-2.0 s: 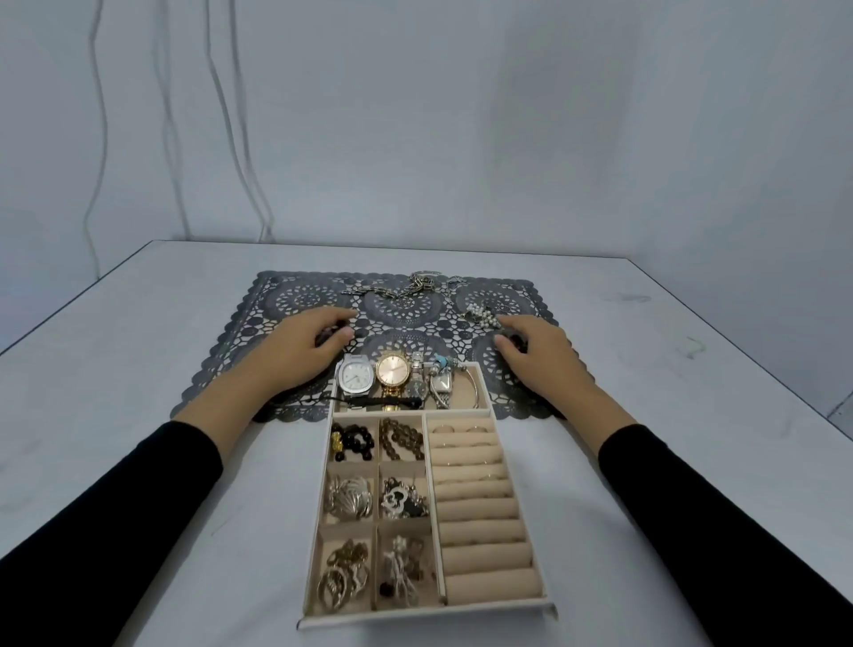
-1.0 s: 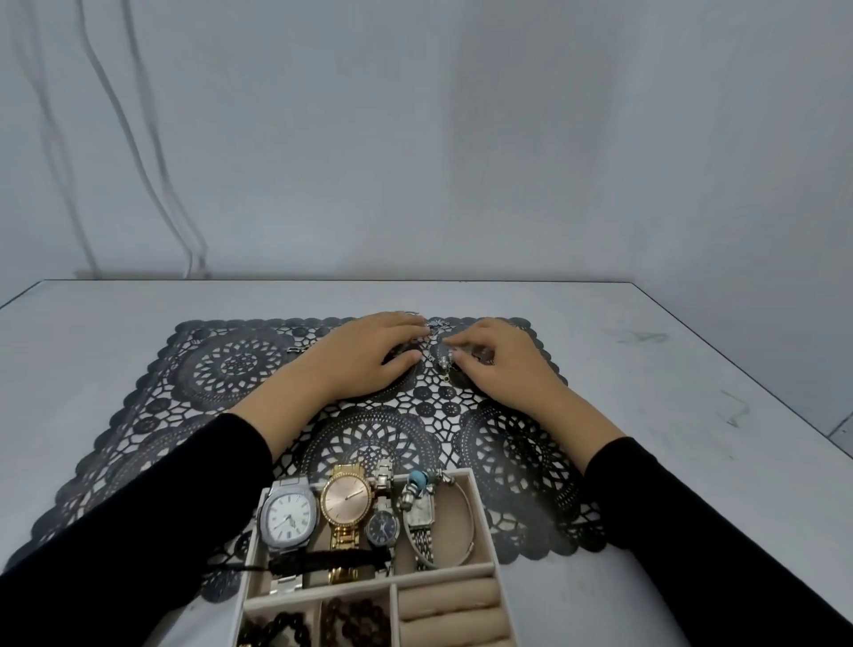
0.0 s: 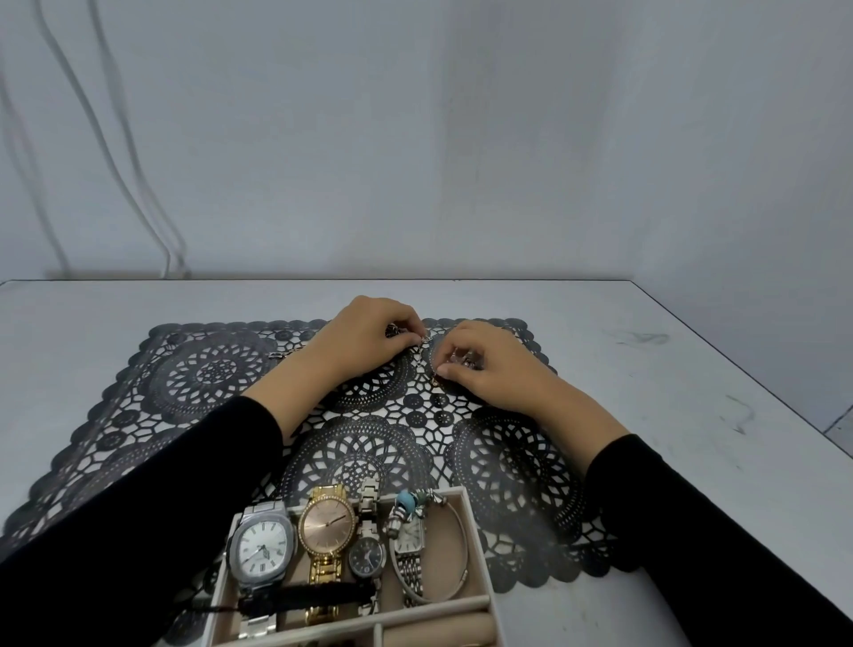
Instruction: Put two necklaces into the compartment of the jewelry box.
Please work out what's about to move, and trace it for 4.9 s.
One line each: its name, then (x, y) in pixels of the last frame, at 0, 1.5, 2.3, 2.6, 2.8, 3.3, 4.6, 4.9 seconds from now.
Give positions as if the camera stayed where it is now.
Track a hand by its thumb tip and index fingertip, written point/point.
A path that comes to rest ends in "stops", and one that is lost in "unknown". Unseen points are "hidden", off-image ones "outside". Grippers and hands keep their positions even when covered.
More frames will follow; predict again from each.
pearl necklace with black clover charm: (437, 372) (455, 337) (429, 338) (384, 442) (373, 544) outside outside outside
thin silver chain necklace: (416, 335) (415, 312) (363, 335) (294, 429) (244, 514) outside outside outside
left hand: (417, 335)/(424, 332) (406, 298)/(412, 297) (324, 301)/(333, 291) (227, 383)/(245, 364) (145, 487)/(163, 452) outside outside outside
right hand: (437, 368)/(433, 368) (475, 261)/(476, 251) (442, 207)/(441, 187) (405, 253)/(407, 218) (372, 362)/(371, 304) outside outside outside

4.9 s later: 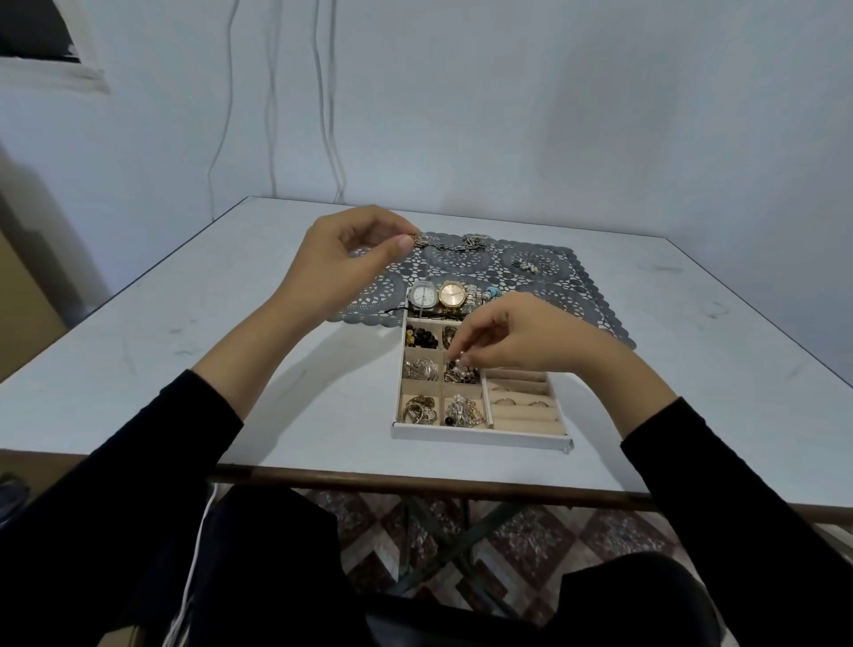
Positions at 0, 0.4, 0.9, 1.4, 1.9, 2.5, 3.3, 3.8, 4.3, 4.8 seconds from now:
thin silver chain necklace: (424, 282) (428, 286) (441, 289) (453, 308) (443, 303) (425, 341) (446, 339) (426, 349) (424, 352) (426, 363)
left hand: (411, 241)/(415, 232) (417, 250)/(422, 243) (433, 252)/(438, 243) (441, 265)/(450, 255) (433, 262)/(439, 254) (416, 305)/(424, 297) (435, 299)/(444, 288) (416, 314)/(423, 305) (412, 318)/(422, 307) (425, 345)/(436, 338)
right hand: (463, 360)/(448, 356) (472, 357)/(454, 352) (577, 331)/(568, 317) (574, 349)/(569, 335) (573, 351)/(569, 336) (572, 351)/(569, 335) (572, 350)/(570, 335) (573, 351)/(569, 336) (573, 353)/(569, 337) (566, 350)/(568, 331)

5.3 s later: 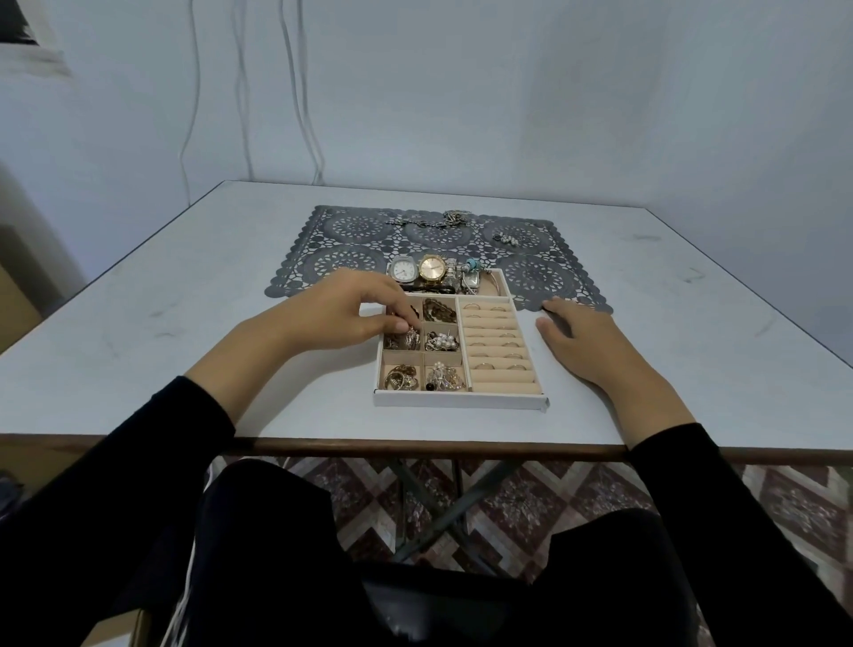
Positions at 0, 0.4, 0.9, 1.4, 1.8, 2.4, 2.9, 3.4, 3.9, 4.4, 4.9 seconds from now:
pearl necklace with black clover charm: (505, 239) (505, 239) (505, 239) (505, 239) (500, 236) (525, 236) (521, 232) (515, 220) (508, 200) (484, 171) (466, 198)
left hand: (407, 327)/(424, 322) (396, 272)/(408, 266) (389, 246)/(394, 233) (419, 240)/(423, 220) (434, 232)/(440, 216) (433, 234)/(443, 221) (448, 233)/(457, 228) (434, 234)/(442, 218) (400, 241)/(403, 224) (375, 262)/(378, 246) (359, 279)/(362, 265)
right hand: (542, 316)/(545, 299) (542, 311)/(540, 306) (528, 259)/(531, 242) (504, 238)/(501, 229) (501, 234)/(497, 233) (535, 222)/(531, 221) (539, 210)/(535, 206) (523, 190)/(520, 185) (511, 156)/(507, 152) (495, 102)/(492, 92) (476, 130)/(471, 118)

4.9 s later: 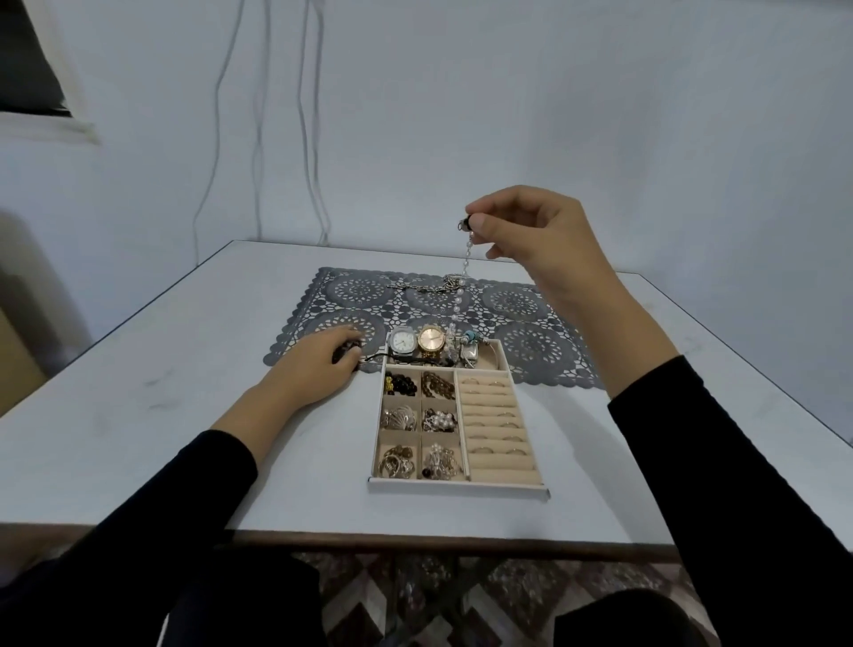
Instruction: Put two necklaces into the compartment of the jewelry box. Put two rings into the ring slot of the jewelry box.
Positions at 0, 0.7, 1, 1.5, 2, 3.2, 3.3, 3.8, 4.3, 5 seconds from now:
pearl necklace with black clover charm: (465, 284) (449, 339) (447, 343) (438, 377) (437, 384) (438, 390) stops
left hand: (358, 348)/(362, 333) (359, 350)/(358, 332) (359, 350)/(358, 330) (359, 350)/(358, 330) (359, 351)/(357, 332) (361, 341)/(361, 325) (364, 334)/(363, 314) (388, 321)/(392, 299) (427, 307)/(437, 291) (476, 305)/(490, 296)
right hand: (475, 224)/(471, 213) (451, 284)/(448, 275) (453, 286)/(449, 277) (438, 343)/(433, 334) (434, 370)/(428, 365) (494, 313)/(484, 307) (517, 303)/(507, 295) (503, 325)/(510, 315) (490, 310)/(492, 296) (524, 300)/(525, 297)

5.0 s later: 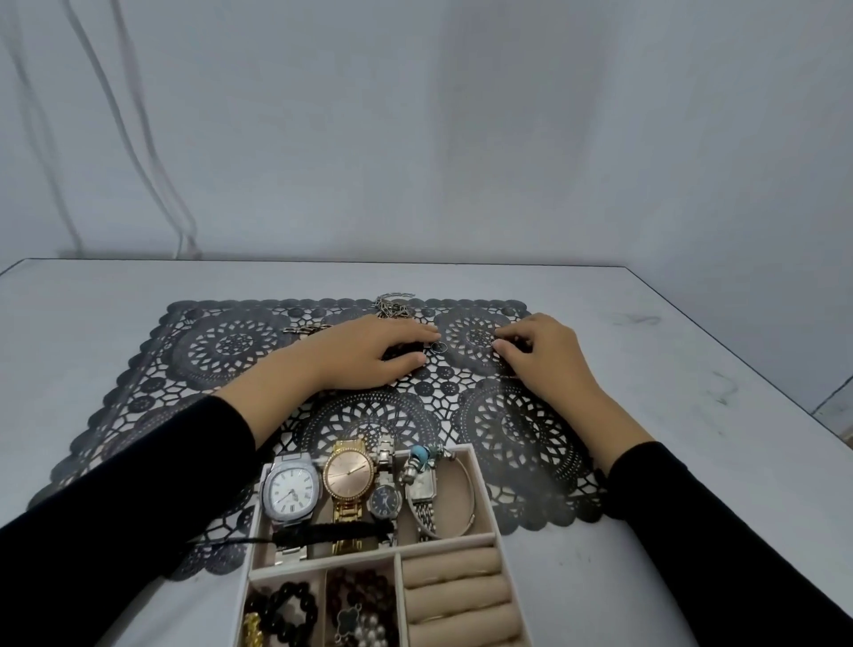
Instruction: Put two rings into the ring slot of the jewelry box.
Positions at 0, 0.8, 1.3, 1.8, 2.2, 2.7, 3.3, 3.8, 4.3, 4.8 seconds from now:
thin metal ring: (494, 344) (491, 338) (488, 331) (474, 358) (471, 412) (490, 562) outside outside outside outside
thin metal ring: hidden (443, 346) (423, 336) (336, 352) (293, 406) (325, 553) outside outside stops
left hand: (426, 356)/(445, 333) (440, 344)/(445, 337) (416, 337)/(416, 333) (330, 356)/(324, 350) (280, 418)/(280, 402) (307, 580)/(303, 551) outside outside stops
right hand: (496, 337)/(495, 329) (494, 342)/(491, 331) (493, 333)/(489, 323) (482, 367)/(481, 347) (483, 430)/(483, 398) (519, 587)/(508, 547) outside outside outside outside

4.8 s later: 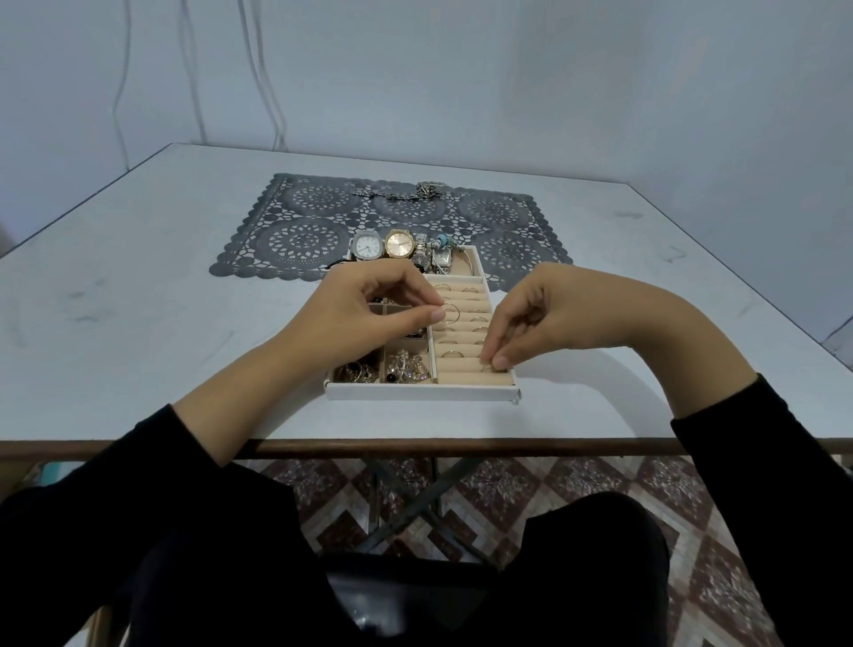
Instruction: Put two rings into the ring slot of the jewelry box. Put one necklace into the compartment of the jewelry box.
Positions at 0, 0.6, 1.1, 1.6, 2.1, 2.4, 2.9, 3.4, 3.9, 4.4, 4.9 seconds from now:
thin metal ring: (450, 312) (451, 314) (452, 317) (461, 350) (459, 366) (458, 365) (457, 366) (453, 371) (453, 371) hidden hidden
left hand: (440, 315)/(435, 306) (442, 315)/(438, 306) (439, 319)/(437, 310) (457, 347)/(455, 335) (458, 364)/(461, 354) (466, 355)/(472, 348) (468, 363)/(470, 352) (432, 258)/(439, 257) (362, 192)/(369, 188) stops
right hand: (494, 366)/(481, 356) (486, 371)/(476, 361) (504, 313)/(492, 302) (513, 321)/(519, 297) (514, 322)/(518, 297) (515, 321)/(519, 295) (514, 320)/(518, 293) (524, 302)/(520, 297) (488, 216)/(482, 205) (443, 194)/(440, 187) (442, 178)/(438, 176)

